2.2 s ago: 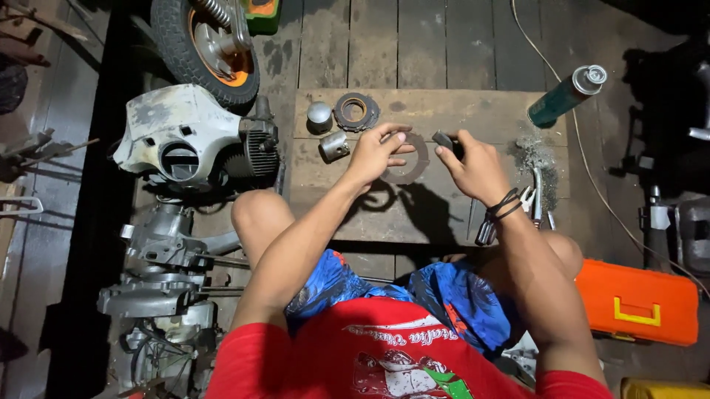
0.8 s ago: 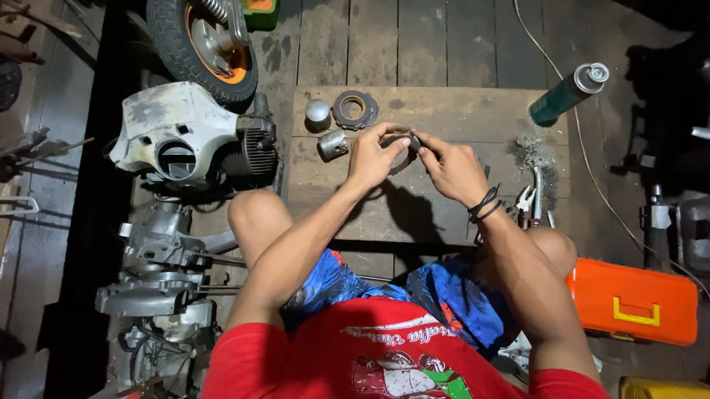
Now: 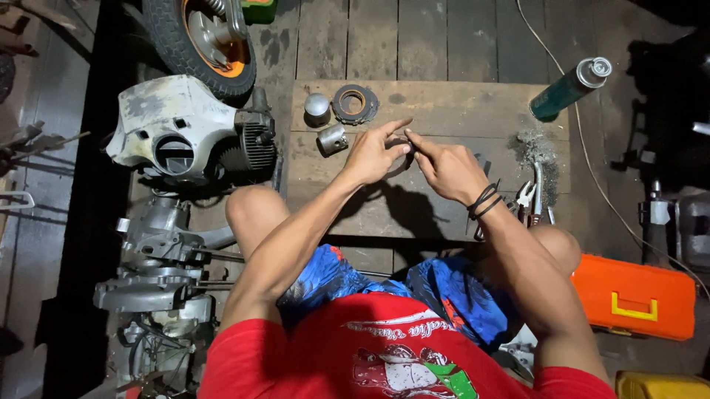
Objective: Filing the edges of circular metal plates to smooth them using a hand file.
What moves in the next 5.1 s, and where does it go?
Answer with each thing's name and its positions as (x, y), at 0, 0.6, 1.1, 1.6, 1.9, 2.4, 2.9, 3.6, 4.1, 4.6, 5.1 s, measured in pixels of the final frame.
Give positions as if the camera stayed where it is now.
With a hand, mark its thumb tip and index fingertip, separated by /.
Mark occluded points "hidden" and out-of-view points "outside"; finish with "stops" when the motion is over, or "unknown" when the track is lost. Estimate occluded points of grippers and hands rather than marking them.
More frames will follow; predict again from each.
dark flat metal ring plate: (395, 153) (395, 153) (396, 151) (398, 152) (398, 149) (399, 150) (397, 152) (391, 143) (402, 156) (445, 135) (405, 136)
small dark abrasive file piece: (412, 147) (416, 142) (420, 145) (421, 141) (419, 143) (421, 142) (419, 141) (444, 124) (438, 141) (474, 124) (453, 129)
left hand: (407, 151)/(409, 125) (401, 135)/(405, 127) (409, 141)/(405, 134) (411, 140)/(407, 133) (405, 140)/(403, 131) (408, 141)/(405, 134) (408, 141)/(404, 135) (397, 123)/(395, 118) (409, 135)/(404, 128) (403, 138)/(402, 125) (404, 128)/(407, 135)
right hand: (423, 155)/(411, 137) (427, 149)/(426, 128) (421, 149)/(429, 146) (421, 149)/(422, 138) (425, 147)/(427, 134) (424, 150)/(431, 143) (421, 147)/(427, 148) (447, 131)/(455, 134) (429, 153)/(439, 159) (466, 138)/(476, 143) (442, 140)/(455, 145)

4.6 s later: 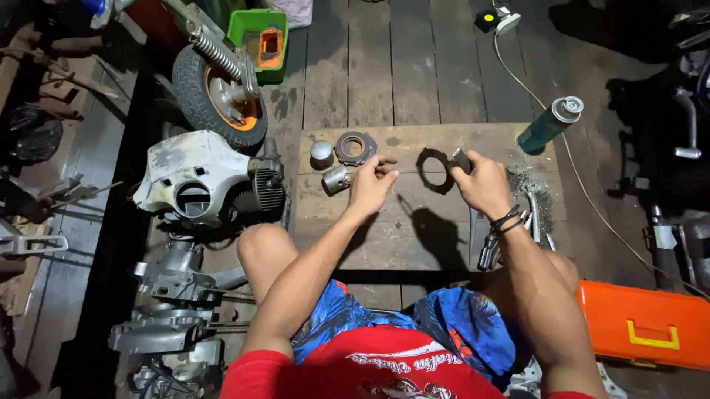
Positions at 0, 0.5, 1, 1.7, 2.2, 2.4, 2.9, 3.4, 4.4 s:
dark flat metal ring plate: (435, 171) (397, 173) (394, 175) (406, 179) (400, 181) (400, 180) (401, 189) stops
small dark abrasive file piece: (460, 160) (441, 165) (441, 169) (433, 168) (427, 167) (425, 170) (420, 177) stops
left hand: (396, 175)/(395, 163) (396, 166)/(399, 172) (389, 164)/(394, 171) (408, 174)/(407, 182) (396, 169)/(398, 166) (397, 169)/(398, 159) (410, 184)/(406, 171) (406, 184)/(401, 178) (403, 183)/(402, 182)
right hand: (454, 172)/(464, 176) (432, 175)/(445, 179) (431, 177)/(445, 179) (423, 180)/(432, 179) (434, 172)/(425, 169) (432, 176)/(423, 162) (428, 182)/(418, 172) (420, 187)/(413, 177) (420, 185)/(419, 182)

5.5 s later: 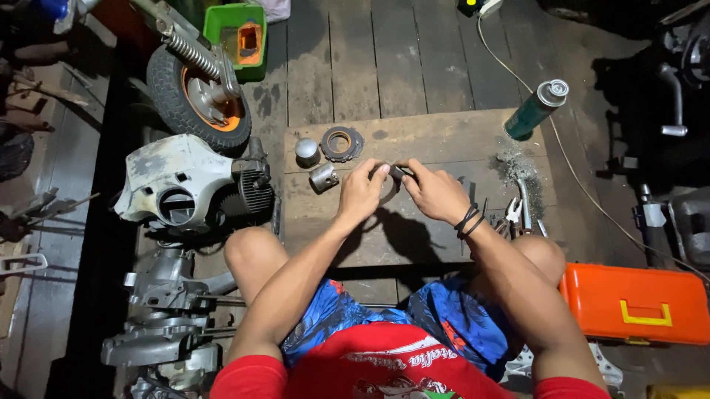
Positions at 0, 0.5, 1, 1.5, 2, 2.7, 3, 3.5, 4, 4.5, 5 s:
dark flat metal ring plate: (384, 183) (383, 184) (379, 184) (381, 189) (383, 192) (384, 192) (384, 198) (387, 180) (383, 187) (382, 179) (384, 179)
left hand: (386, 170)/(388, 169) (385, 172)/(388, 169) (381, 173)/(383, 170) (381, 176)/(384, 174) (384, 181)/(387, 177) (388, 180)/(392, 176) (386, 188)/(390, 183) (382, 166)/(386, 162) (382, 176)/(386, 173) (376, 163)/(381, 159) (381, 163)/(386, 158)
right hand: (409, 178)/(403, 169) (405, 181)/(401, 176) (402, 181)/(394, 173) (399, 184)/(390, 172) (400, 187)/(391, 178) (399, 187)/(392, 171) (400, 194)/(393, 175) (410, 170)/(412, 163) (402, 180)/(402, 173) (405, 173)/(408, 163) (405, 170)/(406, 157)

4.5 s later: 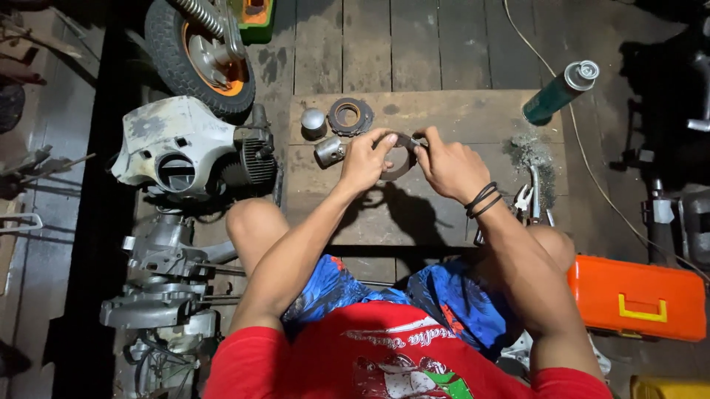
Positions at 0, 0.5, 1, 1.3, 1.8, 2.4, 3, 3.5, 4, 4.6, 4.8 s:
left hand: (391, 139)/(396, 135) (396, 139)/(402, 135) (399, 143)/(404, 139) (399, 145)/(400, 141) (401, 146)/(404, 141) (399, 146)/(402, 142) (400, 151)/(404, 150) (402, 152)/(405, 148) (397, 145)/(404, 140) (400, 150)/(406, 147) (399, 153)/(406, 150)

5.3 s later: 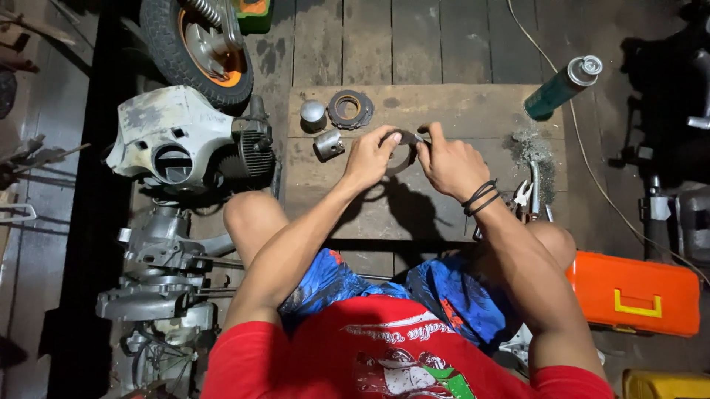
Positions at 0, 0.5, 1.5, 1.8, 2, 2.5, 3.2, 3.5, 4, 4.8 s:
dark flat metal ring plate: (399, 152) (397, 151) (395, 149) (394, 146) (396, 148) (395, 147) (411, 159) stops
small dark abrasive file piece: (423, 137) (419, 138) (410, 134) (416, 134) (417, 133) (434, 136) stops
left hand: (395, 139)/(402, 134) (394, 139)/(400, 133) (395, 139)/(400, 132) (395, 136)/(400, 131) (397, 138)/(403, 133) (393, 128)/(396, 123) (418, 142)/(411, 148) (409, 148)/(410, 150) (413, 152)/(411, 150) (423, 161)/(418, 141)
right hand: (423, 144)/(431, 138) (421, 144)/(425, 137) (412, 142)/(415, 132) (417, 143)/(419, 132) (419, 140)/(423, 132) (423, 146)/(433, 141) (426, 150)/(435, 157) (429, 151)/(438, 156) (425, 154)/(437, 158) (428, 147)/(443, 154)

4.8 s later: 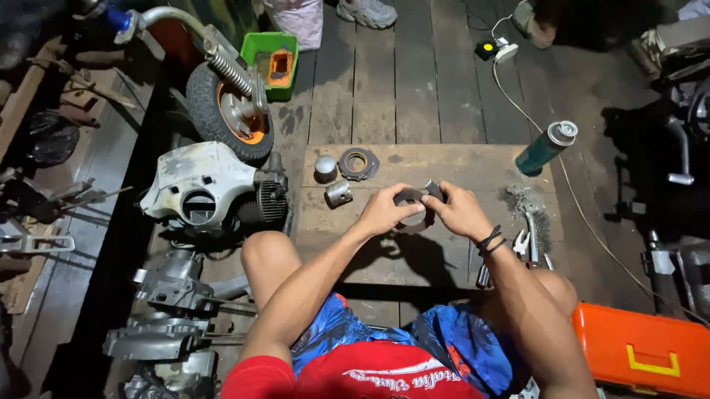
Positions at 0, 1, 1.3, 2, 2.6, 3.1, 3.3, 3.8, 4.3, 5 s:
dark flat metal ring plate: (413, 211) (411, 200) (401, 197) (399, 200) (399, 204) (398, 204) (399, 206) (399, 213) (402, 205) (398, 205)
small dark abrasive file piece: (434, 191) (443, 180) (429, 182) (417, 191) (415, 197) (417, 194) (417, 196) (415, 201) (418, 194) (413, 195)
left hand: (421, 212)/(416, 194) (414, 188)/(409, 178) (405, 185)/(400, 175) (407, 197)/(405, 180) (403, 200)/(404, 189) (403, 201)/(402, 190) (403, 203)/(405, 192) (405, 207)/(407, 197) (408, 203)/(407, 191) (403, 199)/(403, 191)
right hand: (426, 199)/(439, 206) (427, 187)/(435, 199) (431, 186)/(432, 200) (423, 197)/(415, 188) (421, 202)/(415, 190) (420, 202)/(418, 194) (424, 204)/(424, 198) (422, 208)/(426, 208) (423, 200)/(427, 207) (418, 199)/(423, 205)

